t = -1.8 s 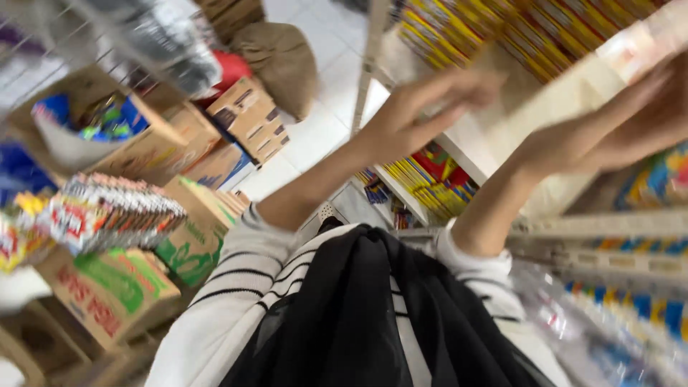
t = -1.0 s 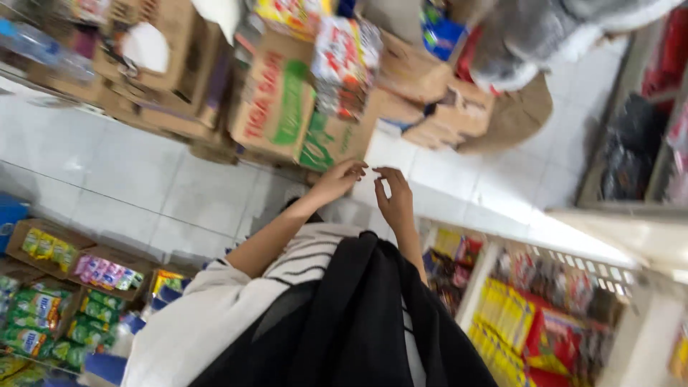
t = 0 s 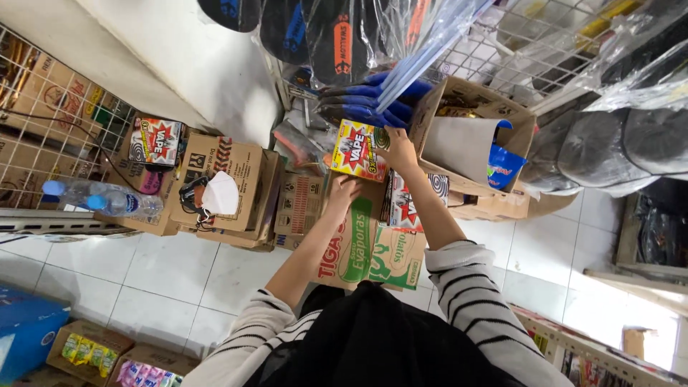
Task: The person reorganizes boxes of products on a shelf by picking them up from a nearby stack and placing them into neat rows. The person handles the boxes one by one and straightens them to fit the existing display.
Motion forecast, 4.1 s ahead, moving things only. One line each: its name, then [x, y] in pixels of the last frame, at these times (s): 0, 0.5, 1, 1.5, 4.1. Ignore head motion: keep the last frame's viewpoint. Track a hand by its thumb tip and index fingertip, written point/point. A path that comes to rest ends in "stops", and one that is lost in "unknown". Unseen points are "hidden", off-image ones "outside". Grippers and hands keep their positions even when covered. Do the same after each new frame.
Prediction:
yellow VAPE mosquito coil box: [360, 151] [320, 178] [428, 254] [548, 348] hidden
left hand: [353, 181]/[349, 175] [332, 207]/[327, 186] [403, 261]/[400, 227] [530, 370]/[532, 317] outside
right hand: [375, 150]/[386, 124] [359, 190]/[368, 174] [449, 297]/[458, 279] outside/[582, 384] unknown

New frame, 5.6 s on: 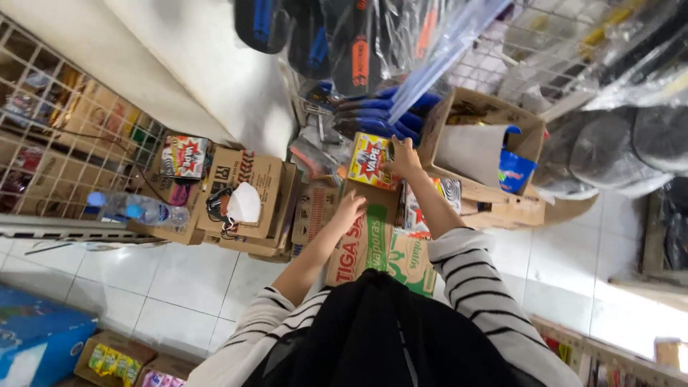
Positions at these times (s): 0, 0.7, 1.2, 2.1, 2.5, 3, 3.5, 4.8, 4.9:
yellow VAPE mosquito coil box: [373, 160] [358, 199] [545, 328] outside outside outside outside hidden hidden
left hand: [363, 194]/[360, 183] [336, 210]/[323, 188] [461, 296]/[474, 256] outside outside outside outside [388, 282]/[391, 267] [372, 263]/[375, 249]
right hand: [378, 165]/[392, 131] [384, 221]/[390, 200] [499, 325]/[515, 311] outside outside outside outside [426, 297]/[427, 283] [403, 279]/[406, 261]

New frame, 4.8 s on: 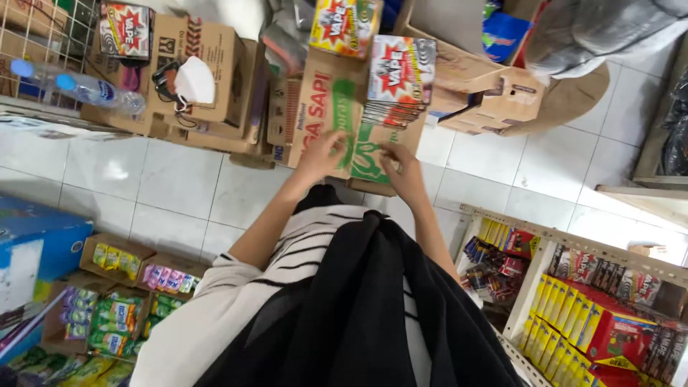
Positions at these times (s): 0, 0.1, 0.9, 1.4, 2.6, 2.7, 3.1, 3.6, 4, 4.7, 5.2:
yellow VAPE mosquito coil box: [344, 24] [344, 24] [321, 38] [313, 119] outside outside outside outside outside stops
silver VAPE mosquito coil box: [401, 70] [401, 70] [401, 70] [401, 70] [401, 70] [401, 70] [401, 70] [401, 70] [401, 70] [401, 70] [364, 52]
left hand: [344, 149]/[348, 134] [329, 133]/[331, 119] [318, 51]/[308, 34] [288, 114]/[290, 96] [627, 308]/[671, 303] [651, 313]/outside outside outside [673, 318]/outside [429, 183]/[433, 170] [355, 127]/[360, 117]
right hand: [383, 159]/[384, 144] [360, 144]/[362, 125] [346, 78]/[347, 87] [358, 147]/[357, 129] [622, 357]/outside [648, 366]/outside outside outside outside [519, 196]/[521, 189] [384, 44]/[400, 17]

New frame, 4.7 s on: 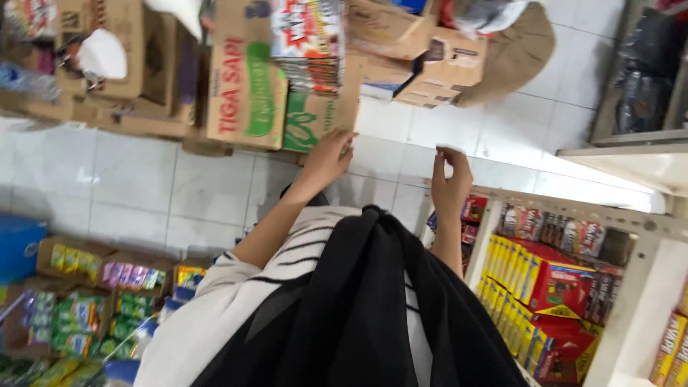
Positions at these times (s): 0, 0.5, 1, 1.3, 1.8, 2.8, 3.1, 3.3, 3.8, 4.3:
silver VAPE mosquito coil box: [306, 27] [275, 21] [279, 57] [299, 75] [367, 149] outside outside outside outside outside
left hand: [351, 150]/[354, 136] [283, 103]/[291, 93] [281, 94]/[279, 83] [287, 106]/[288, 85] [329, 151]/[342, 128] [553, 344]/[587, 327] [601, 336]/[644, 331] [603, 321]/[654, 324] [571, 306]/[617, 315] [409, 201]/[424, 185]
right hand: [439, 154]/[440, 147] [296, 11]/outside [299, 78]/[317, 58] [300, 97]/[320, 74] [416, 193]/[441, 187] [538, 377]/outside [593, 374]/outside [619, 361]/outside [640, 356]/outside [534, 237]/[551, 238]

